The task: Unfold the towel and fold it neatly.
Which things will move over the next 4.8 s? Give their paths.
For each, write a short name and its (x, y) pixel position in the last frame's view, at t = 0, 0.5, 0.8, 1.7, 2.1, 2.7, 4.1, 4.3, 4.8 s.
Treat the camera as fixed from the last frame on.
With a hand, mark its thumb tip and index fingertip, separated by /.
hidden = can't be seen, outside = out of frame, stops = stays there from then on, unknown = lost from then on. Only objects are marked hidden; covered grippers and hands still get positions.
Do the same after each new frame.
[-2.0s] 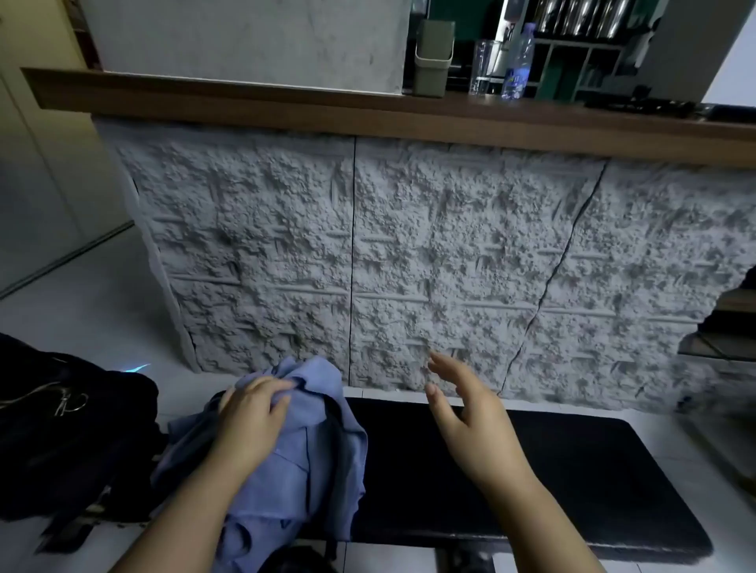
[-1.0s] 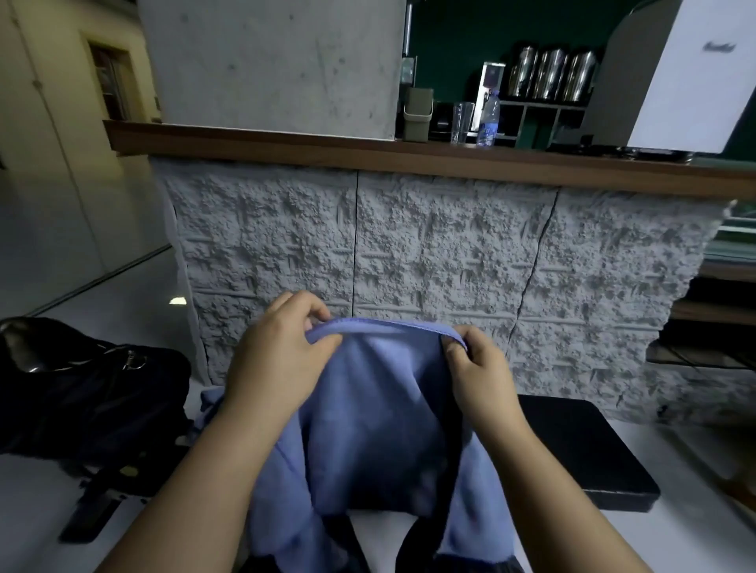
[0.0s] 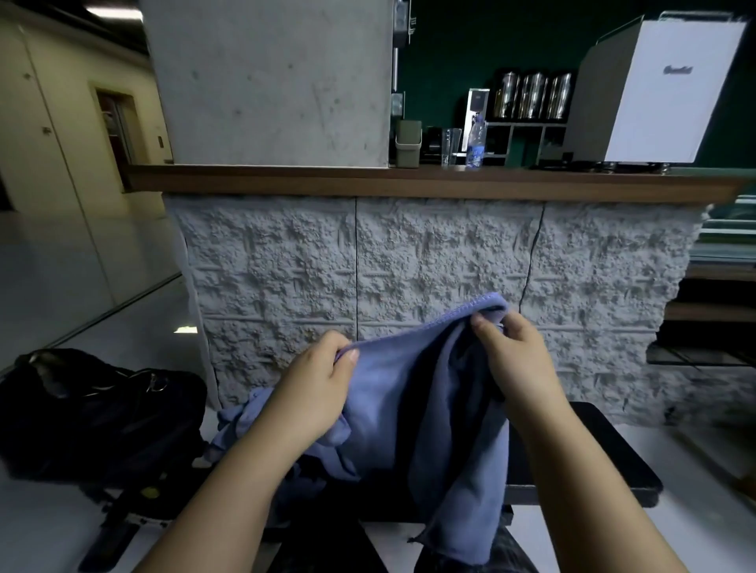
blue microfiber towel: (413, 413) (409, 458) (392, 430) (398, 450) (395, 434) (391, 440) (425, 439) (436, 435) (423, 405)
left hand: (354, 346)/(347, 362) (396, 357)/(393, 370) (357, 322)/(370, 319) (405, 391)/(402, 374) (388, 350)/(387, 354) (402, 361)/(408, 365) (413, 362)/(417, 356) (387, 374)/(388, 365) (328, 339)/(316, 346)
right hand: (471, 314)/(467, 329) (417, 363)/(408, 351) (429, 376)/(435, 374) (414, 373)/(386, 338) (418, 346)/(404, 357) (413, 348)/(393, 366) (465, 328)/(444, 345) (506, 312)/(489, 328) (549, 314)/(544, 338)

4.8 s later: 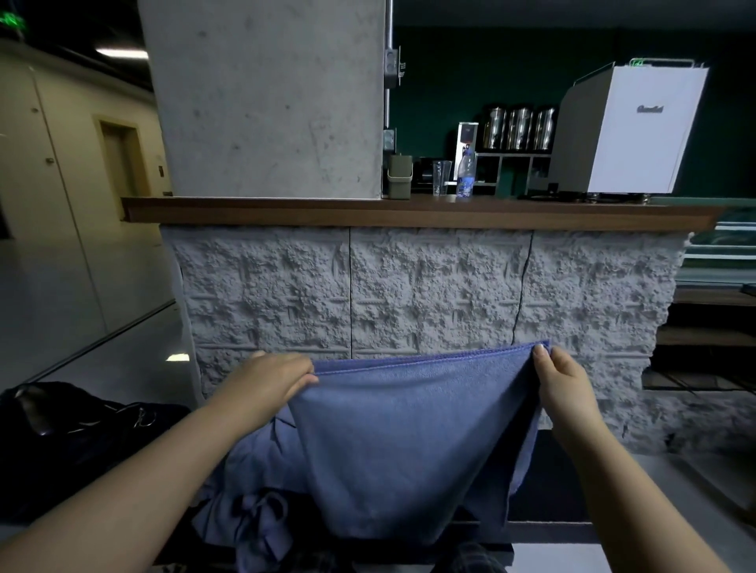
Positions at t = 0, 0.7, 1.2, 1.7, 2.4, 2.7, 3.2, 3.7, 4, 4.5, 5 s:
blue microfiber towel: (413, 439) (413, 444) (408, 472) (393, 480) (360, 493) (359, 494) (395, 481) (413, 473) (405, 485) (410, 468) (406, 462)
left hand: (318, 373)/(306, 380) (296, 359)/(293, 358) (288, 369)/(285, 376) (373, 390)/(377, 389) (380, 398)/(370, 399) (369, 403)/(353, 398) (373, 425)/(365, 412) (369, 429)/(347, 427) (358, 411)/(360, 401) (364, 421)/(373, 414) (367, 422)/(373, 420)
right hand: (536, 345)/(531, 370) (541, 352)/(529, 365) (530, 368)/(523, 396) (427, 360)/(424, 395) (372, 386)/(367, 421) (367, 393)/(374, 425) (421, 365)/(428, 400) (471, 359)/(469, 388) (469, 366)/(480, 400) (472, 398)/(467, 420) (453, 413)/(443, 418)

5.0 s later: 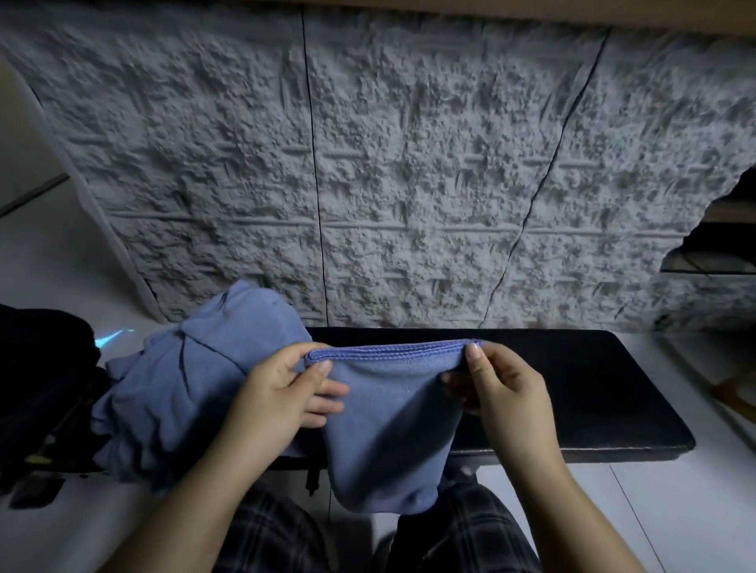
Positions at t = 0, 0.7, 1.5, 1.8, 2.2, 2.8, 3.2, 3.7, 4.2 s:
blue microfiber towel: (387, 425) (382, 384) (381, 386) (381, 386) (381, 388) (380, 380) stops
left hand: (324, 358)/(333, 356) (358, 330)/(343, 302) (370, 449)/(370, 440) (324, 454)/(356, 433) (344, 469)/(354, 447) (362, 440)/(362, 435) (366, 436)/(370, 430) (355, 429)/(353, 431) (331, 438)/(350, 431)
right hand: (469, 347)/(453, 356) (417, 306)/(423, 298) (402, 456)/(395, 425) (436, 438)/(421, 429) (451, 444)/(430, 446) (388, 448)/(384, 432) (395, 446)/(387, 433) (428, 434)/(420, 426) (433, 439)/(433, 426)

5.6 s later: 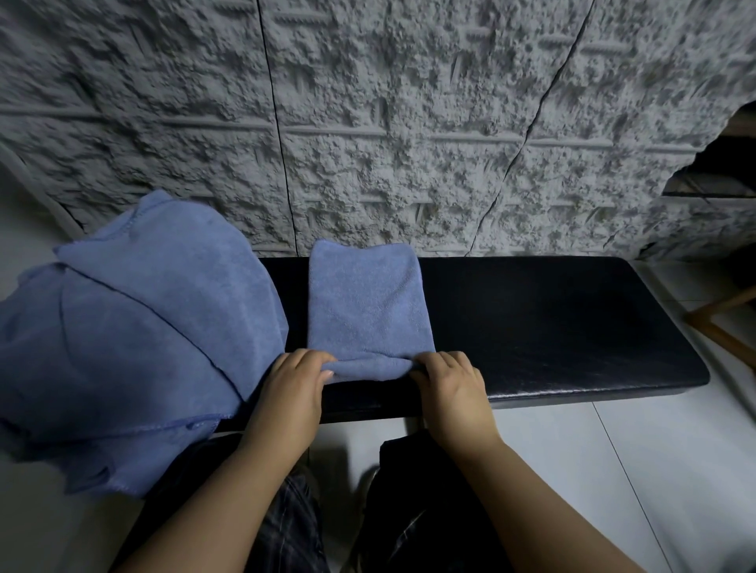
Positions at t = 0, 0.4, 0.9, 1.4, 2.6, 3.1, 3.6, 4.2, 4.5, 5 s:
blue microfiber towel: (369, 317) (371, 322) (369, 319) (369, 314) (371, 328) (371, 323) (375, 334) (372, 343) stops
left hand: (322, 374)/(329, 367) (317, 373)/(325, 365) (341, 395)/(336, 370) (319, 371)/(334, 349) (312, 371)/(331, 361) (320, 373)/(335, 343) (323, 354)/(332, 329) (326, 360)/(325, 351) (316, 362)/(329, 361) (334, 381)/(338, 346)
right hand: (415, 364)/(412, 367) (421, 357)/(428, 366) (411, 381)/(404, 364) (418, 376)/(407, 348) (433, 361)/(422, 360) (420, 372)/(414, 343) (424, 353)/(421, 340) (430, 349)/(425, 352) (433, 358)/(419, 357) (393, 374)/(410, 342)

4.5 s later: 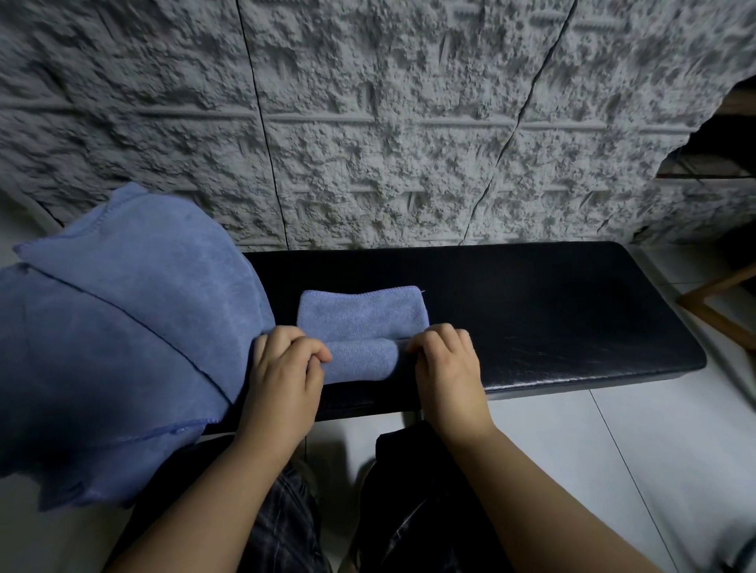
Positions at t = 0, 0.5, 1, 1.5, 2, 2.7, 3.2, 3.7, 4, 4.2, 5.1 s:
blue microfiber towel: (363, 338) (361, 334) (363, 331) (366, 348) (365, 351) (373, 338) (372, 320) (369, 328) (367, 322) (363, 324) (364, 332)
left hand: (306, 359)/(319, 358) (325, 378)/(328, 343) (316, 371)/(323, 332) (314, 348)/(312, 326) (316, 355)/(332, 348) (334, 368)/(345, 327) (360, 305)/(354, 279) (357, 315)/(357, 278) (358, 315)/(357, 276) (356, 326)/(346, 284) (350, 374)/(351, 308)
right hand: (426, 352)/(412, 351) (386, 369)/(403, 335) (397, 359)/(404, 328) (413, 343)/(413, 339) (415, 338)/(421, 335) (403, 359)/(406, 329) (389, 315)/(398, 318) (356, 344)/(375, 287) (368, 324)/(367, 291) (365, 320)/(362, 293) (374, 381)/(366, 341)

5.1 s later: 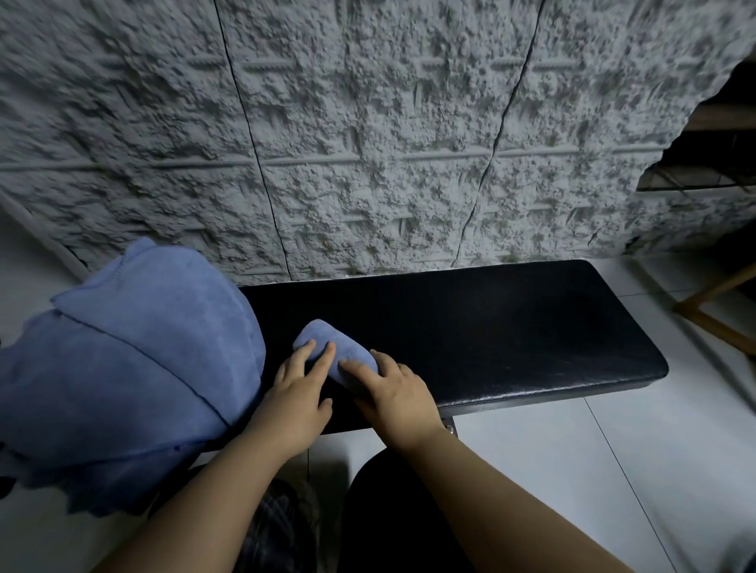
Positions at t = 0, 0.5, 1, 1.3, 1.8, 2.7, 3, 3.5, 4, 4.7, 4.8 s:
blue microfiber towel: (343, 354) (367, 341) (405, 350) (450, 334) (457, 323) (591, 307) (607, 299) (610, 296) (611, 297) (598, 292) (597, 293)
left hand: (331, 392)/(330, 334) (348, 399)/(345, 352) (388, 368)/(389, 334) (419, 385)/(422, 340) (428, 375)/(445, 339) (431, 376)/(438, 346) (429, 381)/(439, 347) (430, 382)/(440, 347) (428, 383)/(439, 347) (432, 376)/(447, 346) (433, 379)/(448, 347)
right hand: (352, 398)/(345, 363) (379, 393)/(366, 354) (431, 345)/(416, 311) (443, 361)/(441, 349) (460, 365)/(464, 325) (605, 349)/(600, 321) (631, 345)/(620, 312) (628, 334)/(632, 304) (617, 330)/(645, 305) (588, 299)/(596, 268) (578, 298)/(590, 262)

